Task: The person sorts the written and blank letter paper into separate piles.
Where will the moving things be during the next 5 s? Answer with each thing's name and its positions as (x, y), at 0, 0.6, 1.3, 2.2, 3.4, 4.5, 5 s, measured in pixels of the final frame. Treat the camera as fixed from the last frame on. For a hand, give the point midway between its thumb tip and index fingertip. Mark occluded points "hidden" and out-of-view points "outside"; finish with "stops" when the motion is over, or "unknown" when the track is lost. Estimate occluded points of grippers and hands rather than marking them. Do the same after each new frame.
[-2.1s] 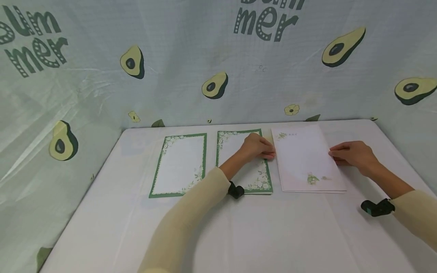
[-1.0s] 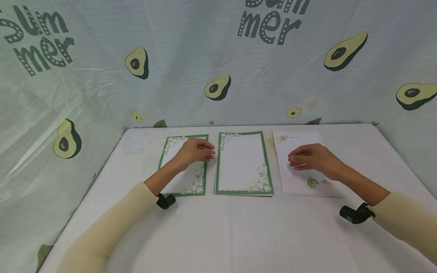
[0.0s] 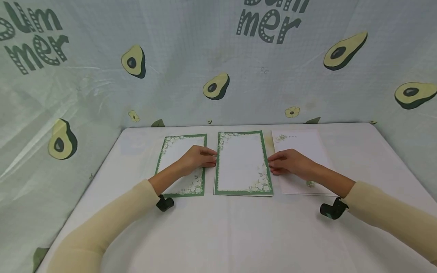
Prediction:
green-bordered letter paper: (242, 162) (244, 163) (245, 164) (244, 161) (243, 152) (233, 150) (228, 152)
left hand: (213, 157) (216, 155) (217, 153) (216, 154) (214, 150) (203, 149) (199, 151)
right hand: (266, 162) (266, 160) (263, 159) (266, 157) (265, 150) (257, 150) (252, 152)

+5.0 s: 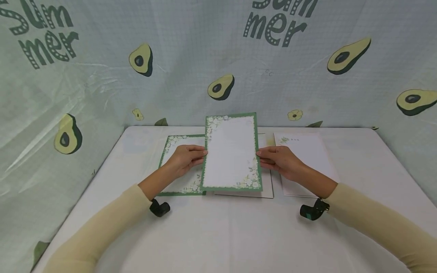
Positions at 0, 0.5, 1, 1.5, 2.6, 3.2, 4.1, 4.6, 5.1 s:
green-bordered letter paper: (231, 152) (226, 152) (224, 153) (221, 154) (214, 156) (212, 156) (207, 156) (204, 157) (198, 155)
left hand: (202, 150) (197, 152) (195, 152) (193, 154) (186, 155) (184, 156) (179, 156) (176, 154) (171, 153)
right hand: (255, 153) (249, 152) (247, 153) (244, 154) (238, 155) (235, 155) (231, 156) (228, 157) (221, 155)

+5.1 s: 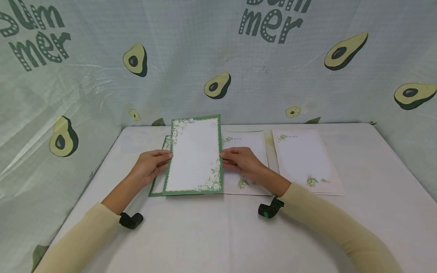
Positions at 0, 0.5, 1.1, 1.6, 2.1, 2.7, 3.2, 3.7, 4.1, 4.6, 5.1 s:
green-bordered letter paper: (195, 155) (189, 154) (182, 156) (178, 161) (180, 162) stops
left hand: (169, 153) (162, 151) (157, 153) (154, 156) (156, 157) (158, 156) (158, 159) (161, 153) (192, 158) (212, 165) (215, 166)
right hand: (219, 154) (211, 152) (202, 154) (201, 157) (202, 155) (202, 156) (202, 159) (216, 150) (258, 147) (268, 156) (267, 156)

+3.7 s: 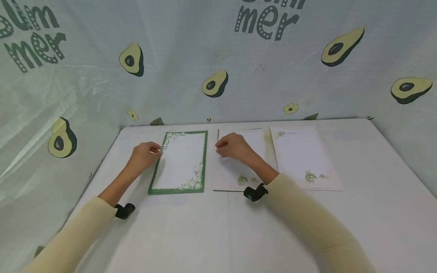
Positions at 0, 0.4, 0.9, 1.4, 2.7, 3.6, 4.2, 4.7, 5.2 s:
pale pink floral letter paper: (242, 159) (242, 159) (242, 159) (243, 160) (246, 158) (246, 153) (245, 153) (249, 151) (254, 149)
left hand: (159, 152) (191, 157) (211, 163) (214, 164) (217, 156) (217, 153) (216, 151) (218, 152) (222, 151)
right hand: (214, 148) (256, 144) (267, 153) (265, 154) (264, 149) (268, 150) (268, 152) (272, 150) (277, 149)

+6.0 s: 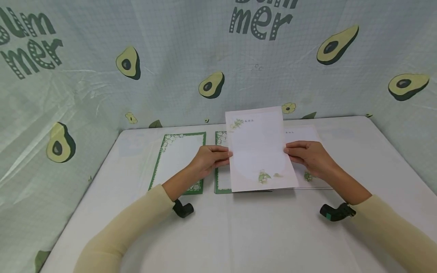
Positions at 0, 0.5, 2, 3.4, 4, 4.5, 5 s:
pale pink floral letter paper: (259, 149) (264, 150) (273, 146) (295, 143) (306, 143) (304, 146) (304, 147)
left hand: (227, 152) (232, 152) (239, 149) (261, 144) (273, 143) stops
right hand: (283, 149) (287, 148) (297, 145) (317, 142) (328, 142) stops

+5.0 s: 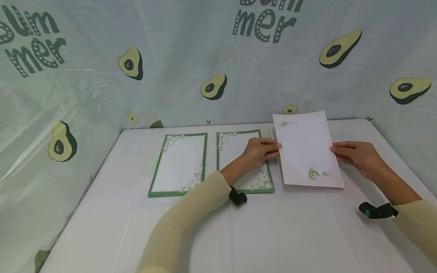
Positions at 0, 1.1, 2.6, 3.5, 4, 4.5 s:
pale pink floral letter paper: (306, 149) (305, 155) (305, 157) stops
left hand: (277, 144) (276, 152) (274, 155) (262, 146) (226, 148) (210, 153)
right hand: (329, 147) (327, 149) (326, 154) (326, 154) (298, 151) (271, 152)

